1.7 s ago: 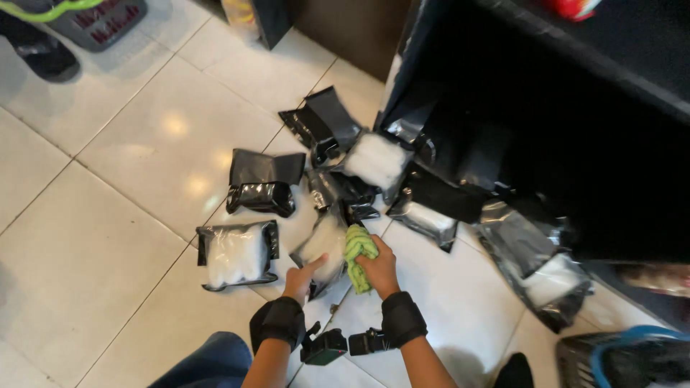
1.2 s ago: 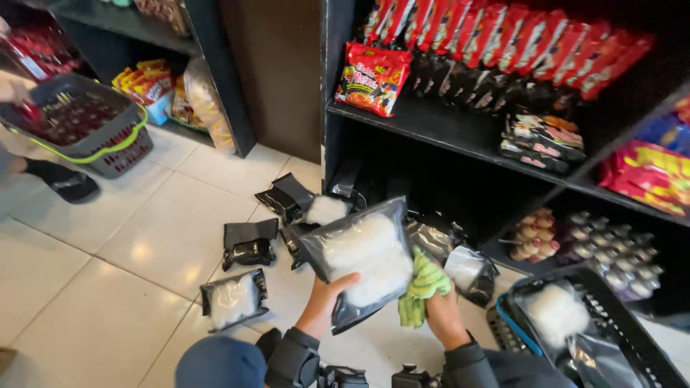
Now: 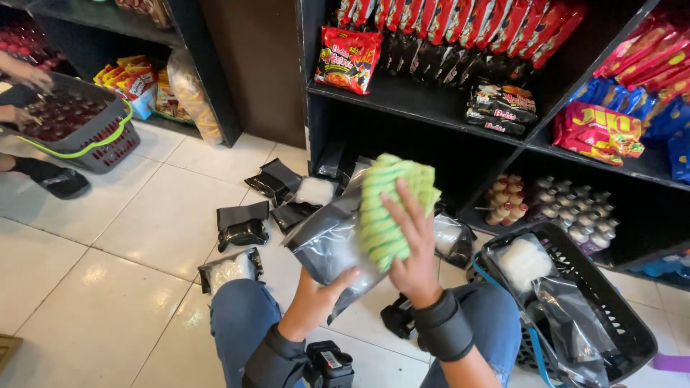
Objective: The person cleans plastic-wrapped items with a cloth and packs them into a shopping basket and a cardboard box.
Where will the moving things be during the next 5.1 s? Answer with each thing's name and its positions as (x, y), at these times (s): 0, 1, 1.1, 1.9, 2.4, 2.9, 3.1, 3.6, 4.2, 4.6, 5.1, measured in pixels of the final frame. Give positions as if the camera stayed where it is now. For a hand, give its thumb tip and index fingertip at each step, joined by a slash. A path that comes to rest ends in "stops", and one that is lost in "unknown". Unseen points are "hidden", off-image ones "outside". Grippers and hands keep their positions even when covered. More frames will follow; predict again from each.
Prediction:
green striped cloth: (395, 207) (349, 250) (389, 226) (367, 277) (380, 293) (595, 295) (617, 307) (637, 368) (523, 302) (513, 327) (372, 184)
black and clear pack of white noodles: (340, 242) (323, 220) (324, 235) (334, 268) (368, 264) (550, 242) (566, 269) (550, 312) stops
left hand: (356, 270)/(350, 239) (317, 258)/(315, 236) (314, 260)/(312, 239) (294, 264)/(338, 255) (373, 273)/(363, 223) (544, 269)/(565, 221) (530, 267)/(575, 238) (477, 281)/(500, 269) (459, 312)/(479, 313) (433, 295)/(440, 295) (266, 282)/(255, 284)
right hand: (377, 249)/(376, 200) (346, 280)/(342, 242) (382, 252)/(387, 218) (374, 295)/(361, 260) (382, 278)/(371, 268) (554, 278)/(554, 250) (580, 289)/(590, 266) (596, 355)/(638, 371) (520, 330)/(516, 300) (526, 348)/(517, 321) (387, 193)/(374, 181)

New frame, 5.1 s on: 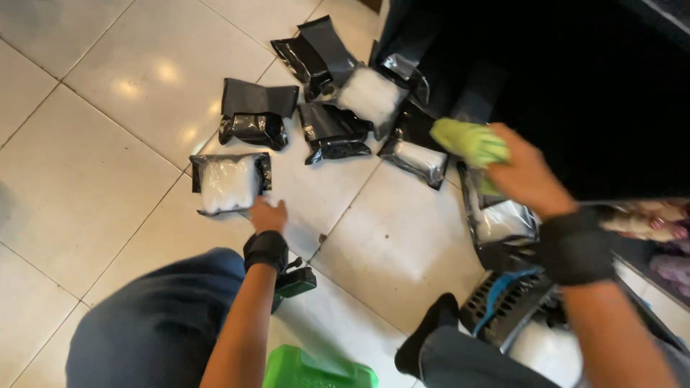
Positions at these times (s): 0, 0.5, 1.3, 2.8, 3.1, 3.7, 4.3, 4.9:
green striped cloth: (471, 145) (326, 132) (387, 210) (393, 334) (439, 324) outside outside outside
black and clear pack of white noodles: (230, 182) (248, 168) (292, 170) outside outside outside outside outside
black and clear pack of white noodles: (335, 133) (359, 124) (371, 241) hidden hidden hidden hidden hidden
left hand: (284, 203)/(271, 200) (262, 189)/(269, 202) (312, 202)/(305, 193) (379, 352)/(375, 287) (385, 354)/(373, 279) outside/(381, 332) (328, 326)/(378, 320) (321, 323)/(337, 281)
right hand: (488, 170)/(476, 142) (334, 158)/(329, 125) (399, 222)/(399, 194) (366, 350)/(392, 306) (406, 321)/(446, 288) outside/(410, 356) (429, 384)/(499, 379) outside/(356, 366)

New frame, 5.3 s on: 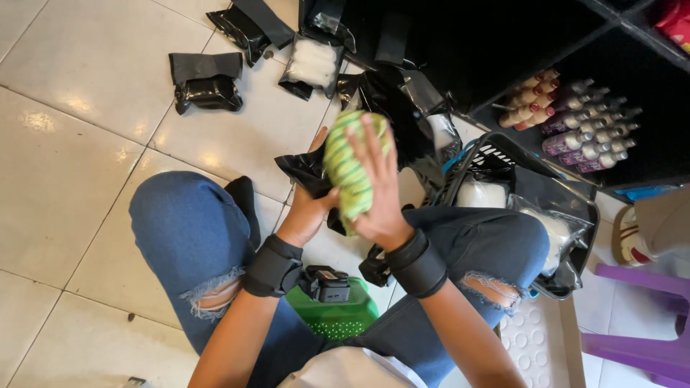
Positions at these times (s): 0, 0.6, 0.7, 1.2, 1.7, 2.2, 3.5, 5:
green striped cloth: (354, 164) (356, 172) (361, 169) (406, 176) (472, 161) (452, 181) (362, 155) (485, 215)
black and clear pack of white noodles: (361, 145) (375, 141) (374, 142) (356, 158) (373, 181) (367, 187) (339, 165) (516, 193)
left hand: (348, 195)/(330, 142) (347, 196)/(342, 160) (348, 198)/(343, 164) (341, 197)/(341, 172) (316, 207)/(342, 176) (330, 200)/(343, 198) (313, 179)/(328, 175) (461, 211)/(469, 197)
right hand: (342, 177)/(358, 126) (346, 182)/(366, 138) (349, 182)/(367, 136) (399, 172)/(399, 164) (472, 147)/(463, 142) (461, 176)/(454, 157) (347, 177)/(360, 133) (474, 215)/(500, 204)

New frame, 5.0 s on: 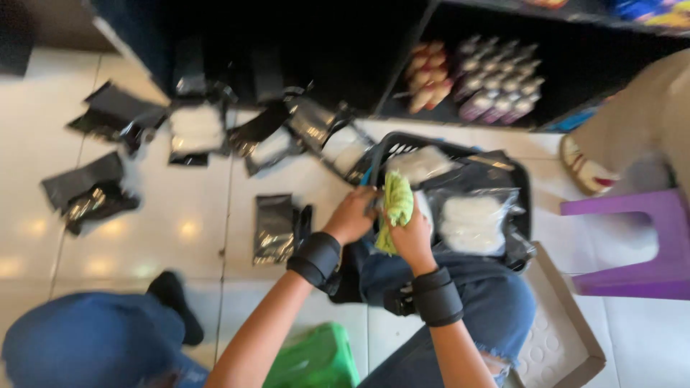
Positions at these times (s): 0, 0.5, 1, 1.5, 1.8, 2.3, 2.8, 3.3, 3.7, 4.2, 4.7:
green striped cloth: (395, 207) (313, 235) (317, 237) (302, 164) (196, 287) (189, 265) (187, 234) (227, 208) (226, 218) (216, 223) (230, 222)
black and clear pack of white noodles: (280, 228) (280, 228) (277, 234) (229, 201) (155, 221) (204, 204) (197, 190) (191, 232) (187, 255) (192, 257) (186, 255)
left hand: (376, 210)/(379, 192) (261, 270)/(256, 268) (280, 253)/(279, 254) (241, 234)/(229, 215) (187, 257)/(158, 223) (216, 256)/(186, 222) (230, 254)/(206, 222) (183, 255)/(185, 242) (160, 260)/(200, 234) (142, 259)/(195, 231) (140, 268)/(177, 242)
right hand: (384, 212)/(405, 189) (309, 245)/(319, 227) (309, 243)/(310, 238) (289, 177)/(292, 162) (229, 264)/(185, 241) (214, 287)/(166, 267) (193, 263)/(171, 222) (234, 225)/(212, 188) (232, 256)/(212, 224) (209, 296)/(183, 260) (232, 271)/(207, 248)

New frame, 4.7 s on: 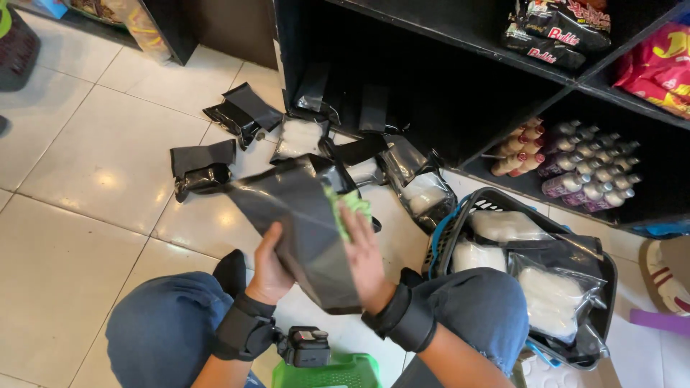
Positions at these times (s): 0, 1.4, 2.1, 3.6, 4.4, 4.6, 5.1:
green striped cloth: (349, 210) (322, 241) (341, 220) (329, 254) (528, 248) (537, 258) (480, 233)
black and clear pack of white noodles: (305, 226) (303, 190) (325, 234) (332, 214) (498, 235) (488, 232) (484, 248)
left hand: (265, 226)/(293, 216) (304, 242)/(309, 212) (301, 241)/(320, 233) (296, 226)/(320, 225) (506, 289)/(506, 227) (493, 300)/(506, 260) (459, 297)/(463, 294)
right hand: (337, 252)/(325, 226) (315, 277)/(314, 224) (337, 249)/(342, 201) (323, 288)/(319, 248) (517, 254)/(520, 244) (524, 265)/(537, 247) (473, 244)/(470, 229)

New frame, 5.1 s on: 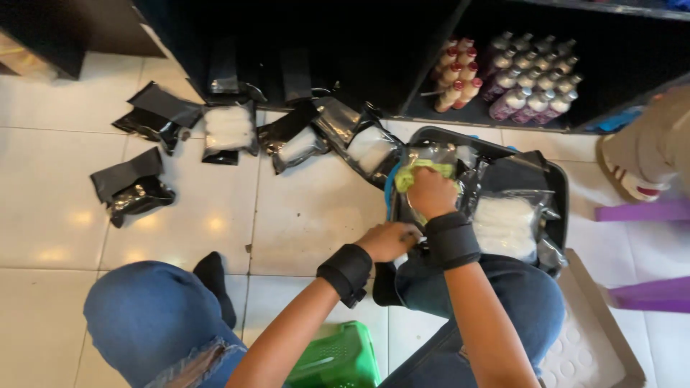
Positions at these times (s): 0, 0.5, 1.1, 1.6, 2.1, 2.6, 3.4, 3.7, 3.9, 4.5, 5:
green striped cloth: (420, 174) (343, 171) (356, 150) (325, 190) (301, 157) (211, 257) (226, 185) (244, 169) (218, 188) (245, 156) (232, 171)
black and clear pack of white noodles: (341, 119) (341, 119) (337, 110) (311, 141) (192, 184) (176, 209) (167, 238) (169, 252) (161, 243) (187, 237) (151, 232)
left hand: (411, 242)/(417, 238) (302, 194)/(304, 193) (327, 131)/(325, 142) (301, 161)/(306, 170) (211, 203)/(207, 190) (124, 235)/(187, 205) (176, 231)/(195, 205) (178, 233)/(198, 210) (174, 235)/(194, 208) (181, 224)/(211, 203) (181, 231)/(187, 204)
right hand: (415, 187)/(411, 172) (340, 170)/(360, 161) (345, 148)/(371, 139) (316, 192)/(340, 171) (285, 181)/(296, 153) (219, 301)/(188, 263) (216, 265)/(191, 228) (231, 200)/(228, 152) (223, 226)/(226, 181) (229, 187)/(229, 137) (230, 199)/(227, 157)

